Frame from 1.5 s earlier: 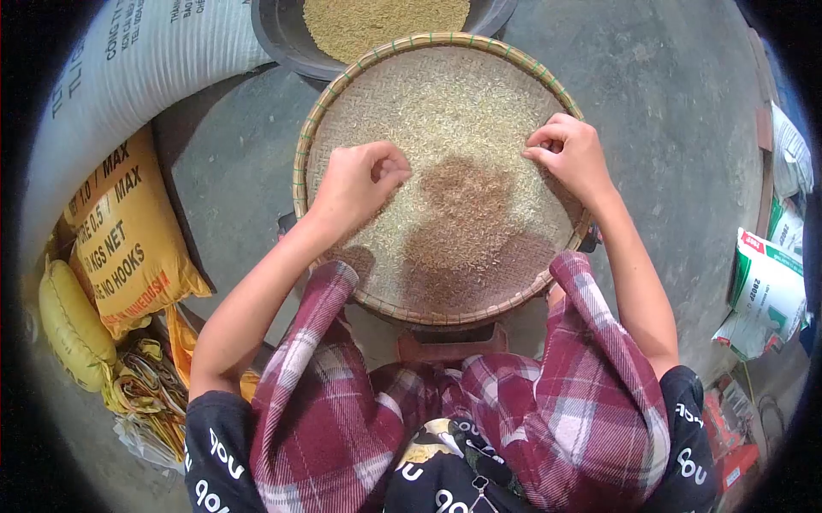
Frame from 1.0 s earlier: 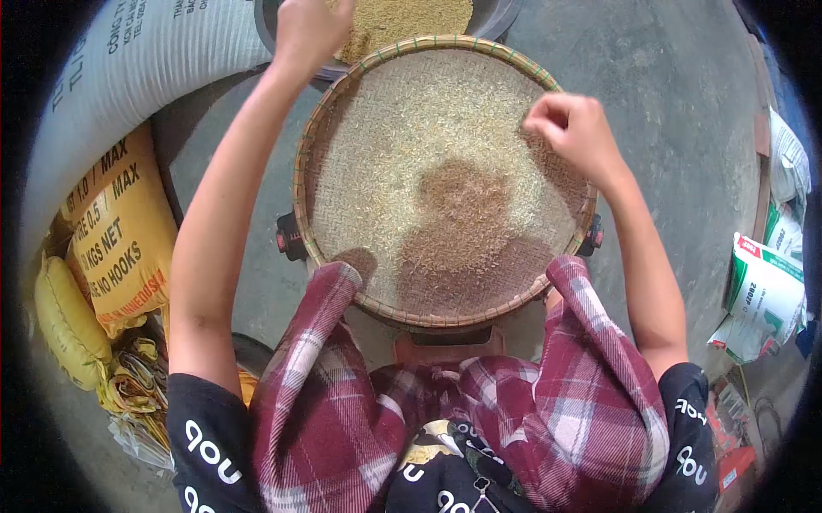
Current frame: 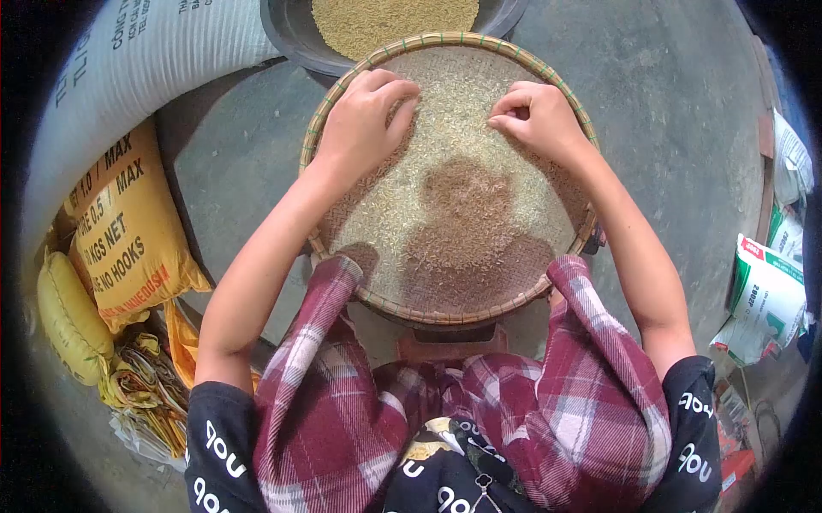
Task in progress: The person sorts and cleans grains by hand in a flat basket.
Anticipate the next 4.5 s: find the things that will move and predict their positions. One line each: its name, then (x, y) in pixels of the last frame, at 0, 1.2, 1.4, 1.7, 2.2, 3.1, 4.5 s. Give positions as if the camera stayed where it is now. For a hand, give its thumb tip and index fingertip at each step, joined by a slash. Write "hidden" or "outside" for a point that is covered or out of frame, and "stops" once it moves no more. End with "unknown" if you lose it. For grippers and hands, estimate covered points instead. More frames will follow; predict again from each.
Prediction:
small pale grain husk: (489, 123) (477, 84) (479, 82) hidden hidden hidden hidden
left hand: (409, 104)/(413, 91) (424, 128)/(416, 122) (425, 126)/(417, 119) (410, 79)/(408, 86) (358, 33)/(345, 40) (407, 151)/(401, 139) (401, 151)/(395, 146)
right hand: (494, 124)/(495, 116) (479, 78)/(475, 90) (478, 79)/(474, 91) outside (449, 105)/(444, 96) (424, 155)/(421, 140) (434, 109)/(423, 105)

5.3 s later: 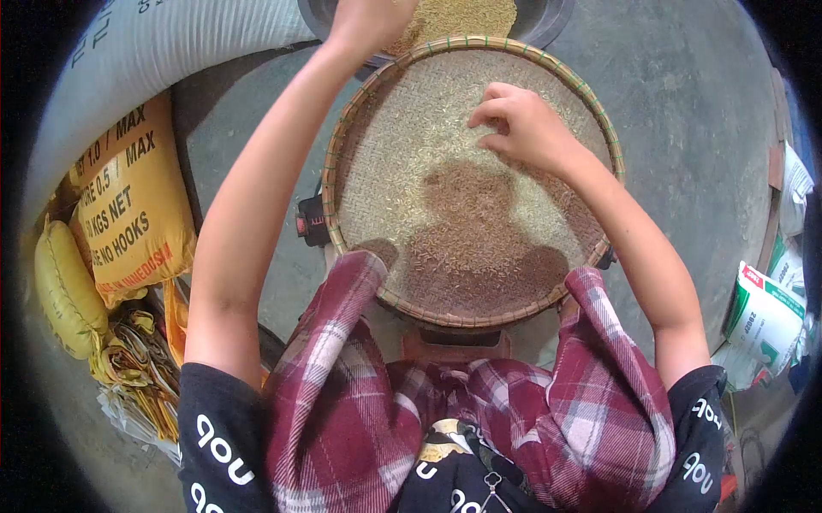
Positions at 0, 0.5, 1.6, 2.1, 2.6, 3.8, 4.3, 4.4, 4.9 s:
left hand: outside (456, 116)/(455, 103) (456, 105)/(463, 83) (478, 179)/(481, 166) (479, 185)/(475, 177) (443, 95)/(453, 77) (468, 219)/(470, 204) (472, 217)/(473, 202) (472, 210)/(467, 199)
right hand: (482, 141)/(476, 122) (488, 134)/(493, 125) (510, 187)/(513, 169) (515, 176)/(523, 169) outside/(489, 3) (494, 157)/(497, 151) (500, 129)/(486, 113) (495, 122)/(484, 108) outside

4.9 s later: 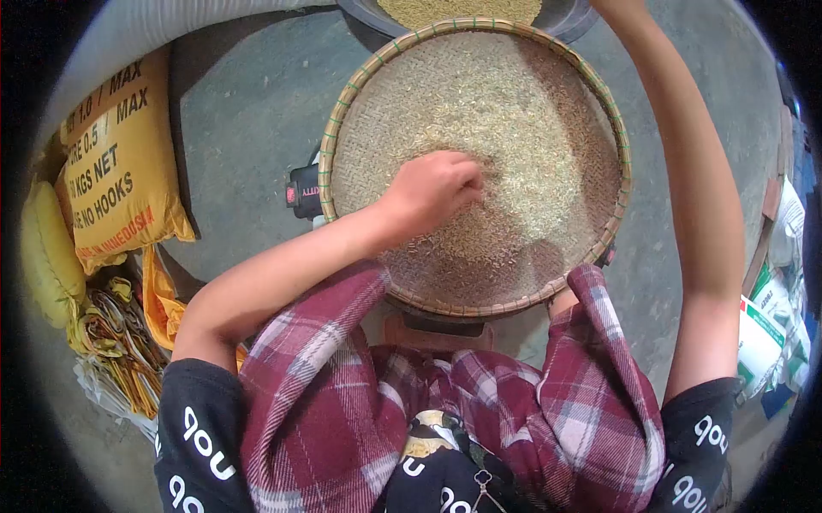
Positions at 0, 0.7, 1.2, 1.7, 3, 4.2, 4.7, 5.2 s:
left hand: (476, 195)/(472, 183) (472, 9)/outside (447, 131)/(446, 121) (436, 216)/(442, 204) outside (457, 192)/(452, 176) (448, 183)/(443, 177) outside
right hand: outside (481, 206)/(485, 188) (485, 197)/(487, 196) outside (483, 225)/(485, 218) (569, 120)/(569, 106) (539, 188)/(539, 180) (530, 212)/(535, 195)

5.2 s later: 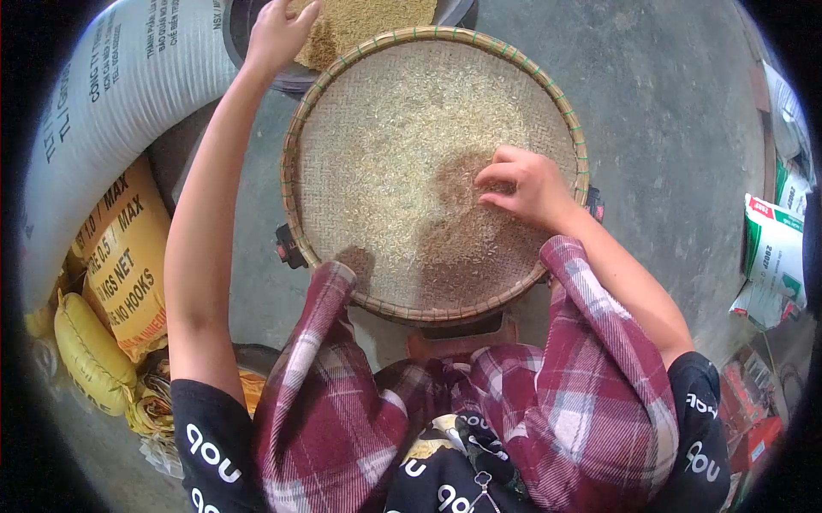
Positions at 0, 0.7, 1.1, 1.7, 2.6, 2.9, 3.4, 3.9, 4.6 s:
left hand: (307, 8)/outside (474, 199)/(479, 184) (475, 199)/(474, 191) (455, 183)/(453, 171) (362, 60)/(369, 50) (302, 27)/(294, 2) (390, 93)/(392, 70) (449, 102)/(454, 90) (485, 114)/(477, 107)
right hand: (484, 200)/(484, 182) (496, 171)/(493, 164) outside (500, 196)/(495, 181) (484, 126)/(490, 125) outside (482, 127)/(479, 111) (483, 115)/(486, 108) outside

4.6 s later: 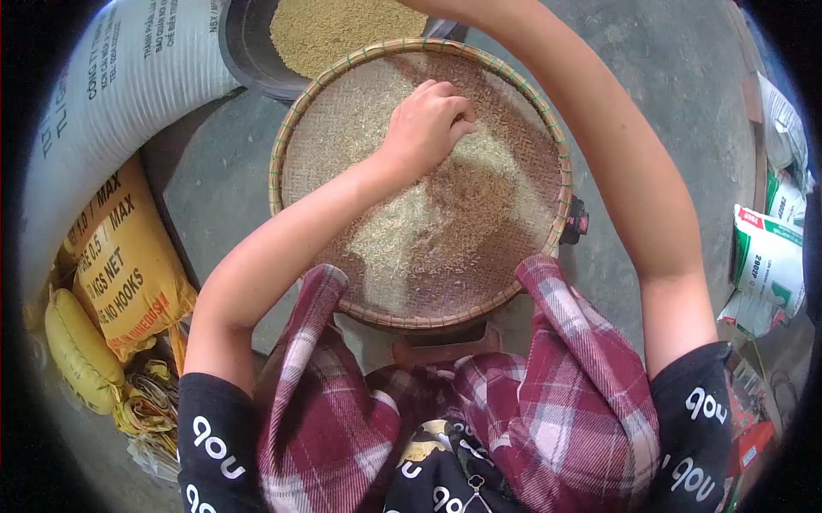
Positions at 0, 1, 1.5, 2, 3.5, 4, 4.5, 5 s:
left hand: (471, 126)/(464, 119) (439, 110)/(445, 102) (291, 13)/outside (433, 107)/(436, 91) (275, 15)/(272, 7) (328, 78)/(331, 67) (407, 103)/(402, 93) (390, 94)/(386, 88)
right hand: outside (508, 127)/(511, 124) (492, 72)/(498, 72) (383, 18)/(400, 15) (471, 138)/(482, 128) (436, 69)/(442, 65) (396, 33)/(398, 20) (410, 127)/(413, 117)

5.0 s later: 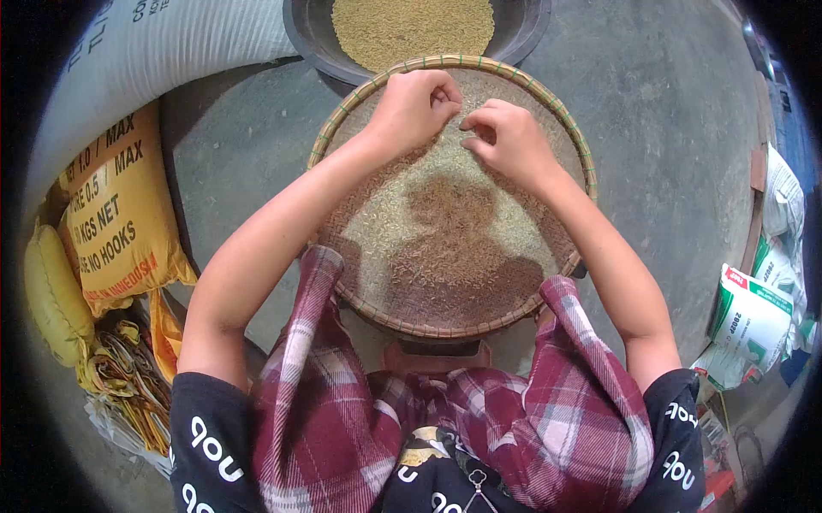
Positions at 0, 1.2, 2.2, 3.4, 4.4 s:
left hand: (457, 107)/(453, 100) (392, 178)/(389, 170) (406, 98)/(400, 87) (417, 189)/(415, 174) (398, 120)/(399, 113)
right hand: (467, 142)/(470, 134) outside (464, 156)/(468, 149) (480, 77)/(482, 82) (468, 143)/(466, 125)

